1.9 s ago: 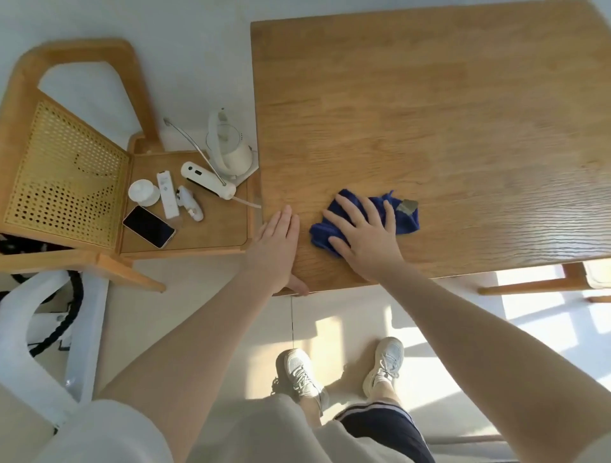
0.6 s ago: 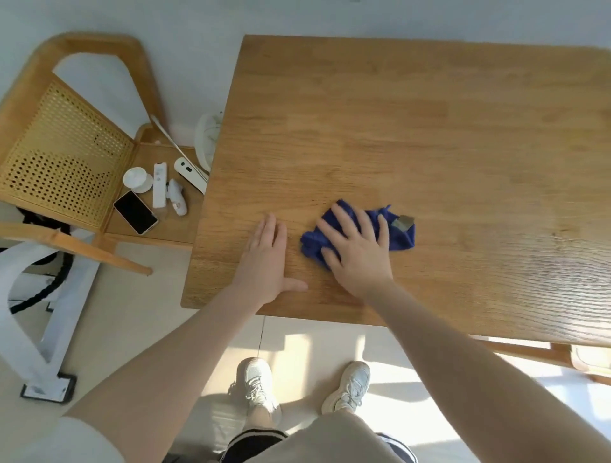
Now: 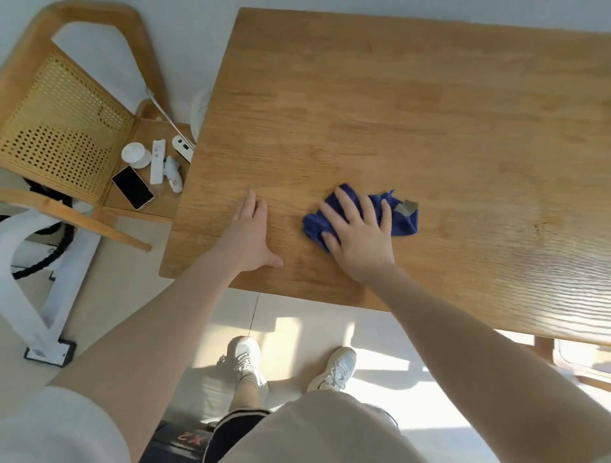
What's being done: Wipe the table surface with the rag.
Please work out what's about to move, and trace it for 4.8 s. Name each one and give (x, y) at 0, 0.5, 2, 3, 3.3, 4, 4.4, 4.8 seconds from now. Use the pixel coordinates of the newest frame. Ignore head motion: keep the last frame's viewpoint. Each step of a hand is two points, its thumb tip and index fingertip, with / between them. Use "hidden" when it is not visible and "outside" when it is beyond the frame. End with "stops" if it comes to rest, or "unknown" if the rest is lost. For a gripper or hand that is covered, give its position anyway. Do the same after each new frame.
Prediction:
blue rag: (360, 216) (410, 173) (430, 255) (461, 232) (478, 175) (488, 220) (525, 235) (517, 282)
left hand: (284, 261)/(259, 192) (351, 252)/(321, 194) (348, 269)/(321, 196) (408, 229)/(400, 197) (432, 267)/(397, 203) (423, 271)/(394, 203) stops
right hand: (325, 231)/(324, 205) (372, 178)/(374, 155) (389, 256)/(395, 229) (427, 244)/(421, 219) (441, 181)/(441, 156) (451, 234)/(445, 205) (482, 236)/(483, 207) (476, 291)/(473, 263)

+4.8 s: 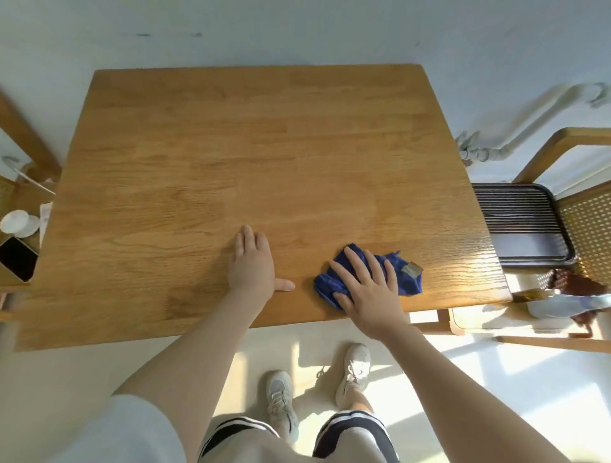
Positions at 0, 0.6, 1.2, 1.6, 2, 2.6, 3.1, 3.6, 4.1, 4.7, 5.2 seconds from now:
blue rag: (368, 275) (381, 241) (399, 217) (407, 191) (410, 271) (419, 273) (432, 232) (425, 157) (453, 174) (467, 213) (478, 277)
left hand: (295, 282)/(256, 226) (324, 253)/(290, 209) (360, 252)/(318, 209) (360, 253)/(318, 211) (360, 251)/(319, 210) (363, 250)/(330, 205) (372, 244)/(359, 194) (414, 243)/(379, 190) (413, 244)/(377, 191) (410, 234)/(384, 196) (358, 277)/(347, 249)
right hand: (337, 291)/(336, 266) (356, 263)/(348, 240) (378, 238)/(364, 217) (379, 202)/(373, 180) (386, 294)/(374, 271) (393, 292)/(386, 267) (408, 248)/(401, 227) (402, 170)/(394, 150) (433, 189)/(419, 171) (444, 220)/(436, 197) (452, 284)/(439, 256)

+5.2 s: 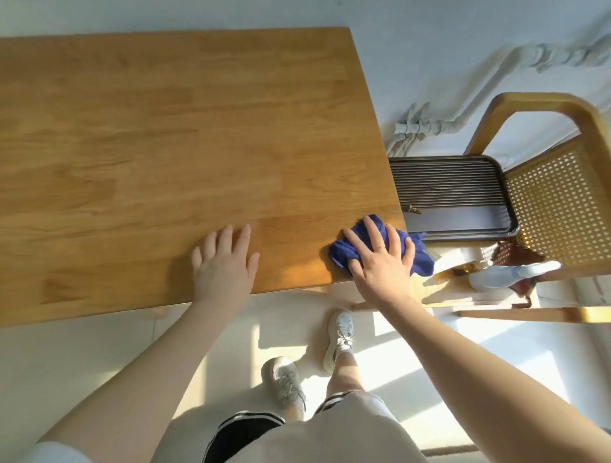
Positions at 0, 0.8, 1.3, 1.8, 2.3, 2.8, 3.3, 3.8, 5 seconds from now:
blue rag: (380, 248) (341, 251) (219, 264) outside outside outside outside outside outside
left hand: (252, 252)/(245, 224) (236, 256)/(235, 229) (135, 268)/(133, 252) outside outside outside outside outside outside
right hand: (352, 256)/(346, 229) (303, 262)/(300, 231) (192, 275)/(171, 260) outside outside outside outside outside outside

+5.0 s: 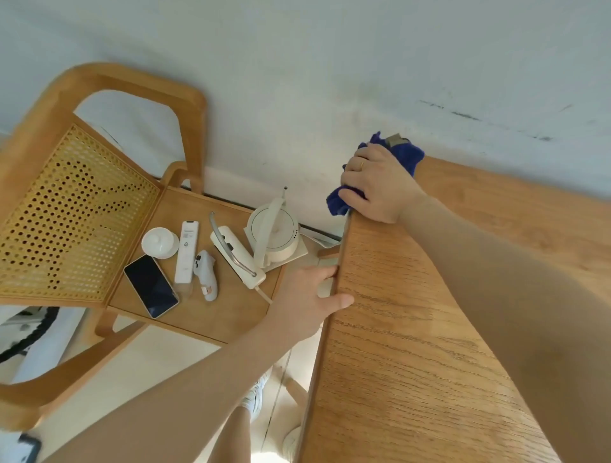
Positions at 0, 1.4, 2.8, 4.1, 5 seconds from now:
blue rag: (376, 172) (339, 386) outside outside outside
left hand: (354, 293)/(359, 270) (318, 458)/(280, 436) outside outside outside
right hand: (339, 186)/(351, 192) (298, 427)/(305, 406) outside outside outside

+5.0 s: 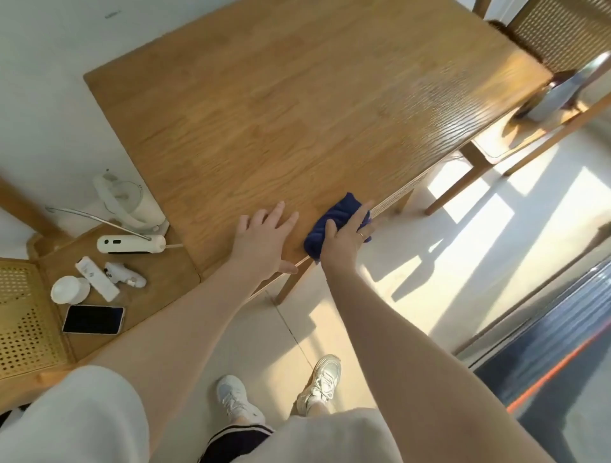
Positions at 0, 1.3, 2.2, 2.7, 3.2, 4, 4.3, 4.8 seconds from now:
blue rag: (336, 226) (424, 155) (429, 152) (493, 110) (527, 80) (494, 58) (507, 64) (501, 56)
left hand: (301, 261)/(296, 200) (370, 201)/(360, 150) (404, 190)/(398, 137) (445, 174)/(422, 141) (491, 124)/(476, 72) (514, 105)/(485, 57) (515, 88)/(480, 61) (514, 88)/(479, 62)
right hand: (332, 218)/(369, 201) (424, 143)/(468, 145) (418, 147)/(446, 136) (476, 104)/(495, 89) (511, 70)/(523, 54) (487, 59)/(478, 39) (503, 59)/(481, 53) (495, 53)/(481, 35)

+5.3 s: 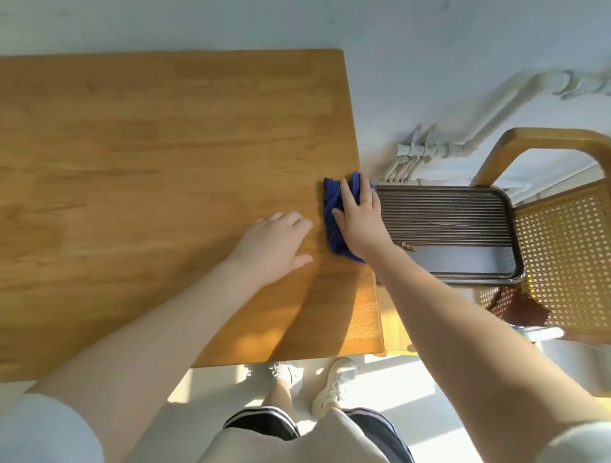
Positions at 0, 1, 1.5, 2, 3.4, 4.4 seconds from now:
blue rag: (346, 216) (341, 167) (339, 112) (332, 82) (349, 217) (340, 300)
left hand: (317, 250)/(314, 215) (319, 171)/(309, 103) (319, 175)/(316, 99) (317, 175)/(314, 100) (303, 319)/(290, 272) (291, 334)/(277, 283)
right hand: (336, 206)/(347, 179) (332, 159)/(338, 134) (329, 101)/(333, 79) (328, 68)/(326, 53) (338, 212)/(347, 183) (327, 355)/(298, 319)

